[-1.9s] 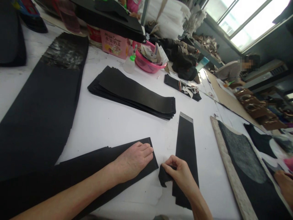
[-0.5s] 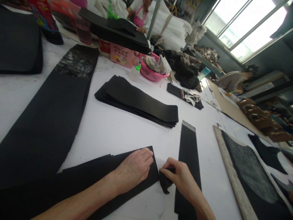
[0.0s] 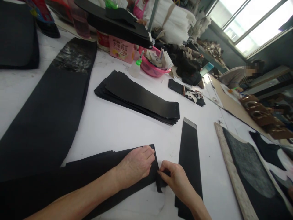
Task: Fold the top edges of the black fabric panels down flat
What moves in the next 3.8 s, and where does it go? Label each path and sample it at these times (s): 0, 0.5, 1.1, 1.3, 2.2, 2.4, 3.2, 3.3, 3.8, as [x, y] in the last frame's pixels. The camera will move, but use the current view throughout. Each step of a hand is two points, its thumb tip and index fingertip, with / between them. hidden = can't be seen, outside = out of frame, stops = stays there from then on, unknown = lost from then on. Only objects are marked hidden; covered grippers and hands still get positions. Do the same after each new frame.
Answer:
small black fabric scrap: [161, 181] [160, 179] [162, 178] [173, 203] [172, 188] [167, 186] [168, 193] [165, 191] [169, 170]
left hand: [150, 164]/[153, 162] [150, 164]/[153, 161] [150, 163]/[153, 161] [149, 163]/[153, 161] [148, 157]/[152, 157] stops
right hand: [161, 172]/[163, 175] [160, 171]/[162, 174] [161, 171]/[163, 175] [168, 187]/[172, 192] [173, 174]/[174, 179] [169, 175]/[170, 179] [169, 181]/[169, 183] [167, 179]/[166, 180] [173, 170]/[169, 165]

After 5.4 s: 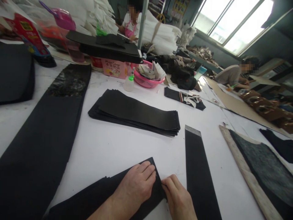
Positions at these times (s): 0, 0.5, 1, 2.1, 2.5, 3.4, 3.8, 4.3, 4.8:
small black fabric scrap: [164, 190] [163, 191] [163, 193] [168, 194] [171, 219] [166, 195] [170, 219] outside outside
bunch of long black fabric panels: [94, 203] [94, 203] [94, 203] [94, 203] [94, 203] [94, 203] outside outside outside
left hand: [150, 180]/[157, 175] [150, 180]/[157, 176] [150, 181]/[156, 177] [151, 182]/[155, 178] [151, 182]/[155, 178] [149, 183]/[155, 178] [148, 184]/[156, 167] [139, 210]/outside outside
right hand: [167, 185]/[162, 192] [166, 184]/[162, 192] [165, 185]/[160, 192] [169, 186]/[166, 189] [171, 205]/[168, 213] [168, 187]/[167, 188] [170, 208]/[170, 212] [189, 219]/[187, 219] outside

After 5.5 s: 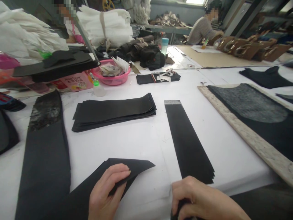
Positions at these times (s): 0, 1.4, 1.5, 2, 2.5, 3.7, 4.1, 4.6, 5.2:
small black fabric scrap: [179, 209] [166, 154] [165, 156] [166, 154] [137, 97] [131, 83] stops
bunch of long black fabric panels: [85, 199] [91, 192] [90, 192] [93, 190] hidden [84, 205] [85, 205] [84, 206] [82, 208]
right hand: [175, 205]/[171, 208] [168, 155]/[163, 151] [167, 157]/[162, 153] [165, 152]/[161, 151] [135, 99]/[135, 96] [167, 190]/[160, 176] [164, 193]/[160, 175] [162, 187]/[159, 170] [166, 177]/[167, 183]

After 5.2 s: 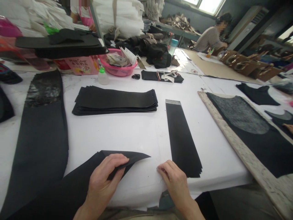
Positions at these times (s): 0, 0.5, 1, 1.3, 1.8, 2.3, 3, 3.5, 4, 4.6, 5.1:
bunch of long black fabric panels: [78, 187] [77, 188] [78, 189] [83, 187] [91, 179] stops
left hand: [123, 166]/[127, 162] [123, 166]/[127, 162] [124, 163]/[128, 160] [126, 145]/[125, 134] [148, 177]/[156, 169] [148, 181]/[156, 173] [146, 182]/[152, 174] outside/[165, 203] [166, 218]/[176, 206] [156, 200]/[159, 175] [152, 197]/[159, 181]
right hand: [160, 167]/[160, 174] [161, 166]/[160, 173] [164, 169]/[166, 173] [162, 169]/[161, 173] [165, 166]/[159, 167] stops

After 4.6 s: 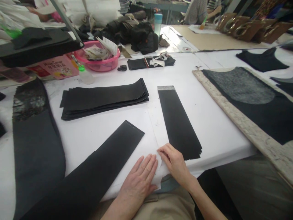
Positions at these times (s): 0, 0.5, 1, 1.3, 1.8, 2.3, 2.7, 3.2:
left hand: [158, 185]/[158, 162] [152, 183]/[157, 168] [158, 194]/[161, 176] [155, 184]/[160, 168] [149, 182]/[153, 178] [153, 182]/[160, 174] [157, 183]/[163, 173] [154, 176]/[155, 178]

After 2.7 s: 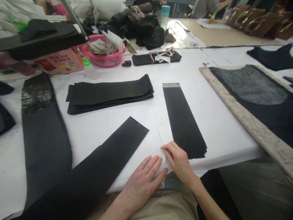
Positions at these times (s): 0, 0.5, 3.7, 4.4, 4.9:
bunch of long black fabric panels: [93, 170] [93, 170] [107, 157] [74, 188] [138, 147]
left hand: [160, 180]/[166, 170] [158, 172]/[159, 175] unknown
right hand: [164, 149]/[162, 151] [164, 149]/[162, 151] [141, 127]/[143, 127] [110, 153]/[94, 169] unknown

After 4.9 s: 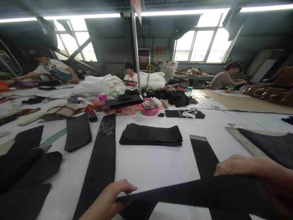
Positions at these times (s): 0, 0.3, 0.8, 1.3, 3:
bunch of long black fabric panels: [172, 196] [162, 164] [152, 130] [153, 132] [153, 132]
left hand: [132, 201]/[138, 198] [125, 177]/[126, 172] [129, 124]/[124, 118] [133, 145]/[133, 151] outside

